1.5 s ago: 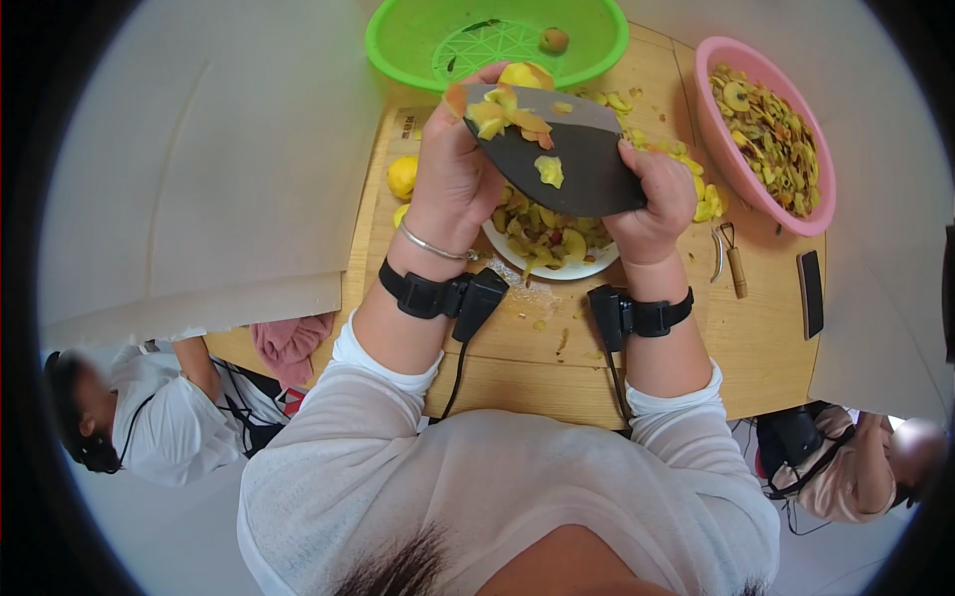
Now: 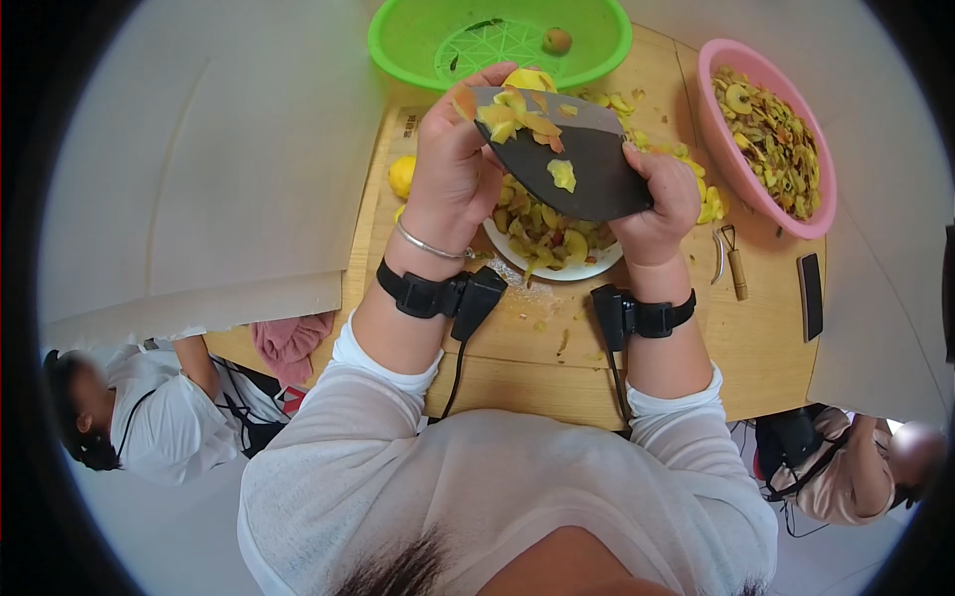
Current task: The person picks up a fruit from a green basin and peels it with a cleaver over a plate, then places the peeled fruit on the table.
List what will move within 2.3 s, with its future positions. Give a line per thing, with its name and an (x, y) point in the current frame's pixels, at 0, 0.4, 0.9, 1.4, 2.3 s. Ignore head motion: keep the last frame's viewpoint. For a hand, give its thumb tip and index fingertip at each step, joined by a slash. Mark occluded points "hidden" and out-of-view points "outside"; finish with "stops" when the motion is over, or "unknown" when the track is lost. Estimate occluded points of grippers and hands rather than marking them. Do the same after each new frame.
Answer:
dark cleaver: (573, 152) (571, 150) (597, 131) (568, 155) (569, 157)
right hand: (606, 170)/(622, 154) (610, 164)/(626, 156) (625, 161)/(637, 146) (601, 168)/(621, 156) (594, 170)/(626, 157)

